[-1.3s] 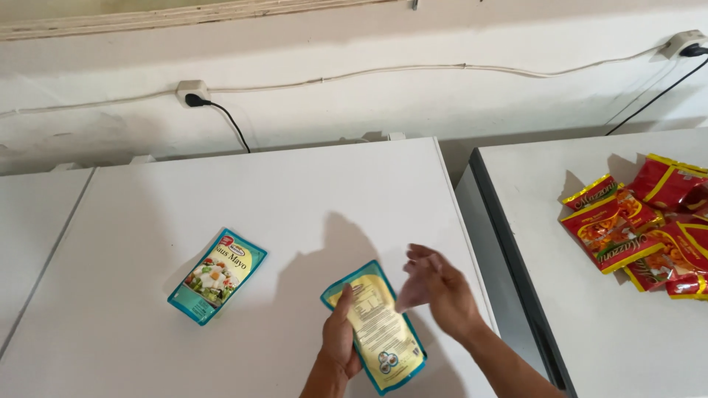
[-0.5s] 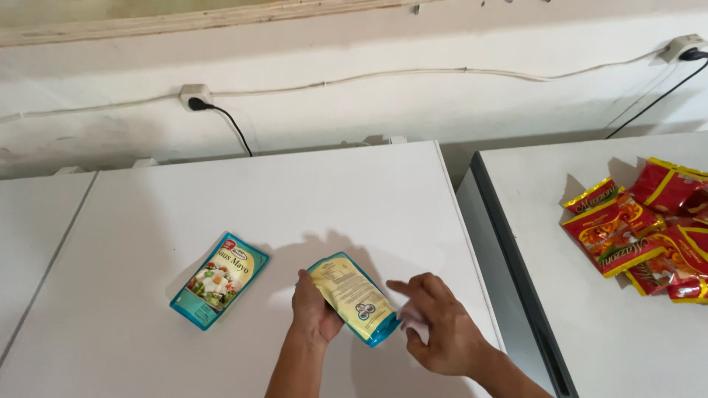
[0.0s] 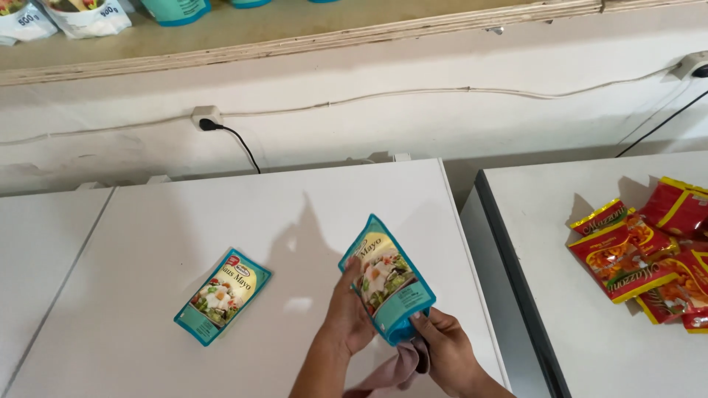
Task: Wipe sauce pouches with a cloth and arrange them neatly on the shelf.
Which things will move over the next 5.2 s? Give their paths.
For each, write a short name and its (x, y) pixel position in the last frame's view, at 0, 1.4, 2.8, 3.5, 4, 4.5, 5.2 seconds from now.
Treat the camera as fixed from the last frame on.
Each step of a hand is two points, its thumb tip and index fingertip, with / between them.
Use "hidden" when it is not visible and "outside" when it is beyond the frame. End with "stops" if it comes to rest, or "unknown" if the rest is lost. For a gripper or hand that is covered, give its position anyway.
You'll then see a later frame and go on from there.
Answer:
teal Saus Mayo pouch: (386, 280) outside outside outside outside stops
teal Saus Mayo pouch: (223, 296) (223, 296) (223, 296) (223, 296) (223, 296) (223, 296) (231, 282)
pink cloth: (394, 370) (550, 138) (428, 18) (424, 24) (439, 35) (381, 252) (378, 301)
left hand: (344, 260)/(363, 275) outside (424, 27)/(411, 36) (425, 27)/(412, 34) (420, 25)/(416, 30) (365, 258)/(356, 257) (245, 308)/(228, 285)
right hand: (416, 315)/(401, 316) (513, 32)/(487, 53) outside outside (444, 46)/(433, 42) (383, 253)/(378, 246) (380, 301)/(377, 304)

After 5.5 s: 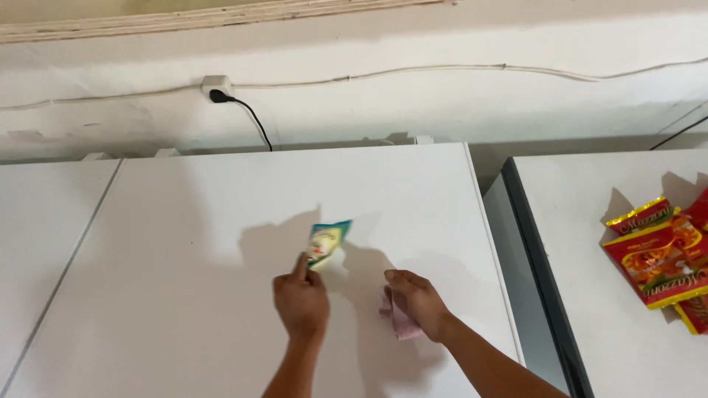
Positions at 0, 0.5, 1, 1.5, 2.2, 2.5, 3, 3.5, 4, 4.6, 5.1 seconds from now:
teal Saus Mayo pouch: (325, 244) (447, 281) (439, 289) (440, 291) (432, 282) (435, 279) (437, 268) (462, 279) (481, 271) (463, 282) (461, 282)
pink cloth: (402, 315) (478, 303) (419, 265) (420, 267) (438, 319) (440, 284) (442, 262) (464, 226) (469, 247) (475, 270) (479, 298)
left hand: (310, 275)/(306, 256) (435, 271)/(430, 265) (431, 289)/(431, 282) (406, 272)/(423, 281) (396, 270)/(420, 276) (397, 264)/(428, 267) (401, 268)/(433, 252) (424, 252)/(457, 245) (436, 243)/(439, 230) (459, 279)/(450, 266) (429, 261)/(449, 265)
right hand: (390, 274)/(382, 281) (452, 252)/(442, 265) (432, 278)/(421, 261) (421, 278)/(412, 266) (442, 315)/(435, 301) (449, 312)/(430, 291) (438, 298)/(437, 272) (473, 244)/(461, 223) (471, 243)/(456, 253) (473, 253)/(469, 239) (450, 267)/(452, 259)

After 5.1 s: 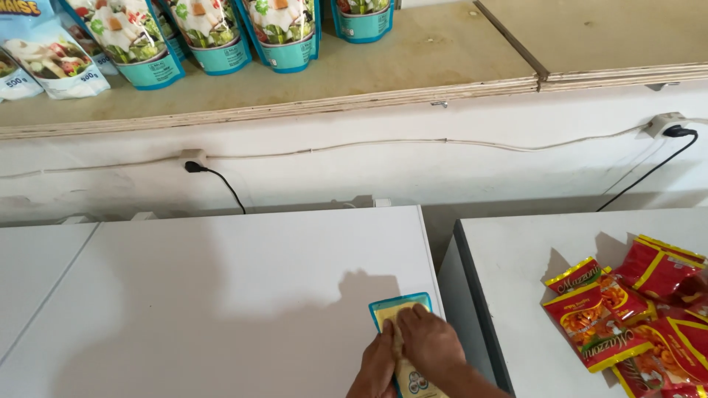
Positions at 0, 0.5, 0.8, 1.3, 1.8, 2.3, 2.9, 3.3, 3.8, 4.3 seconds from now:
teal Saus Mayo pouch: (407, 345) (394, 326) (408, 344) (409, 351) (402, 255) (396, 116) (393, 42) (386, 37) (378, 33) (377, 34)
pink cloth: (427, 361) (434, 390) (443, 389) (453, 359) (466, 316) (469, 196) (467, 118) (481, 141) (465, 153) (462, 158)
left hand: (384, 321)/(406, 325) (385, 304)/(382, 304) (386, 324)/(376, 332) (407, 360)/(401, 342) (395, 248)/(392, 236) (388, 118)/(387, 105) (387, 44)/(381, 27) (381, 116)/(363, 84) (373, 103)/(354, 67) (370, 104)/(343, 64)
right hand: (400, 329)/(404, 320) (413, 315)/(414, 334) (423, 330)/(406, 335) (426, 338)/(423, 347) (431, 246)/(416, 249) (439, 108)/(417, 117) (428, 35)/(420, 46) (418, 103)/(418, 93) (406, 88)/(414, 80) (404, 87)/(413, 77)

